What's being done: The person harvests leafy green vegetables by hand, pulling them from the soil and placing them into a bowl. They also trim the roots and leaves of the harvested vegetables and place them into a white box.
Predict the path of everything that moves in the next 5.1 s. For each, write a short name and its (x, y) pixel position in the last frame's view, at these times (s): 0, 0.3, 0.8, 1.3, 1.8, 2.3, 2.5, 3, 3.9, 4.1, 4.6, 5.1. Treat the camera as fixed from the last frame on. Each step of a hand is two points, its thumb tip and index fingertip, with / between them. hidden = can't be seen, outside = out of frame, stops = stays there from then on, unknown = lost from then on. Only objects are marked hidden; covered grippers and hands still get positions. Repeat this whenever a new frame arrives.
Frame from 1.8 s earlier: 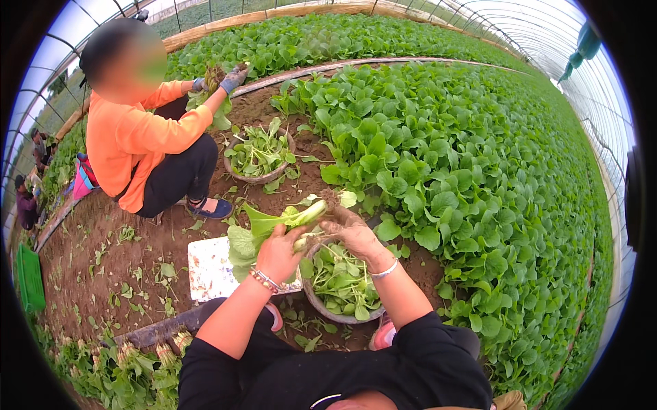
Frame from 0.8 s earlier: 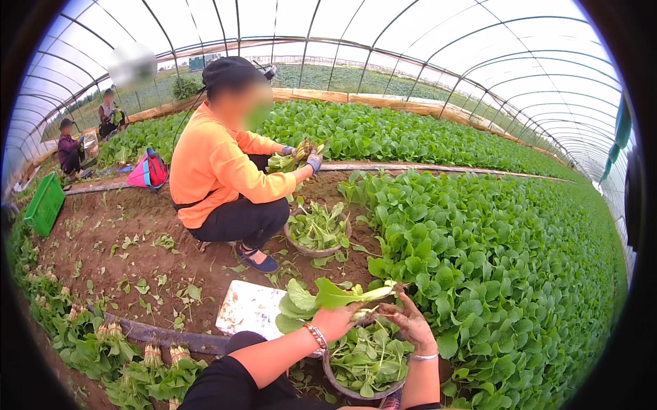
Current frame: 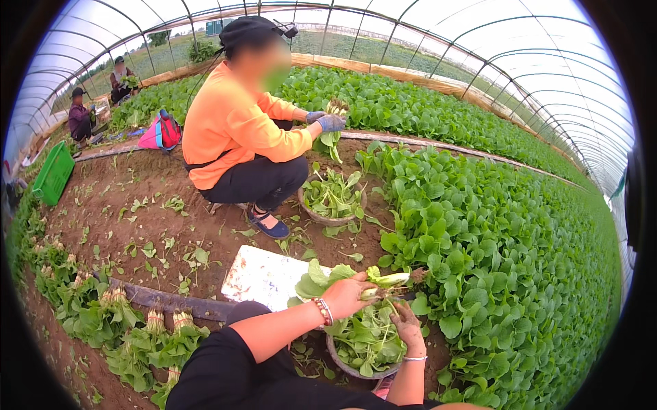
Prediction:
bunch of leafy greens with roots: (347, 287) (366, 301) (355, 299) (346, 282) (338, 285) (340, 282) (343, 282) (344, 285) (345, 282) (338, 280) (355, 289) (341, 280)
left hand: (371, 304)/(376, 287) (381, 311)/(384, 295) (359, 303)/(362, 267) (346, 279)/(346, 268) (356, 286)/(354, 266) (359, 283)/(354, 264) (363, 283)/(358, 265) (364, 288)/(359, 275) (360, 293)/(364, 277) (358, 294)/(358, 280) (366, 282)/(368, 272) (348, 279)/(350, 262)
right hand: (390, 315)/(398, 303) (416, 290)/(400, 278) (368, 295)/(368, 280) (375, 270)/(370, 262) (381, 273)/(379, 273) (425, 309)/(429, 303) (425, 311)/(430, 307) (417, 309)/(422, 307) (389, 264)/(385, 256) (441, 267)/(440, 257) (402, 269)/(398, 260) (366, 264)/(370, 244)

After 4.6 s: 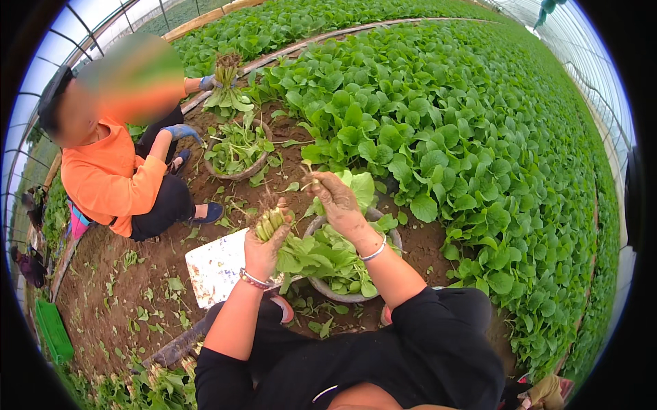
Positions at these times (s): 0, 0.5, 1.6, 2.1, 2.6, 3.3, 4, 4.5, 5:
bunch of leafy greens with roots: (282, 238) (265, 236) (223, 154) (220, 210) (271, 242) (277, 244) (226, 232) (259, 238) (260, 238)
thick bunch of greens with muddy roots: (227, 85) (227, 85) (230, 122) (239, 212) hidden hidden hidden hidden hidden
left hand: (287, 225)/(284, 213) (271, 232)/(262, 214) (225, 147)/(217, 137) (223, 196)/(219, 182) (223, 212)/(244, 189) (273, 230)/(264, 202) (242, 235)/(216, 198) (283, 247)/(273, 216) (285, 253)/(280, 219)
right hand: (313, 189)/(306, 181) (271, 210)/(264, 186) (252, 149)/(217, 117) (227, 217)/(226, 165) (243, 234)/(247, 181) (258, 224)/(258, 189) (244, 240)/(227, 199) (274, 254)/(270, 228) (306, 220)/(295, 214)

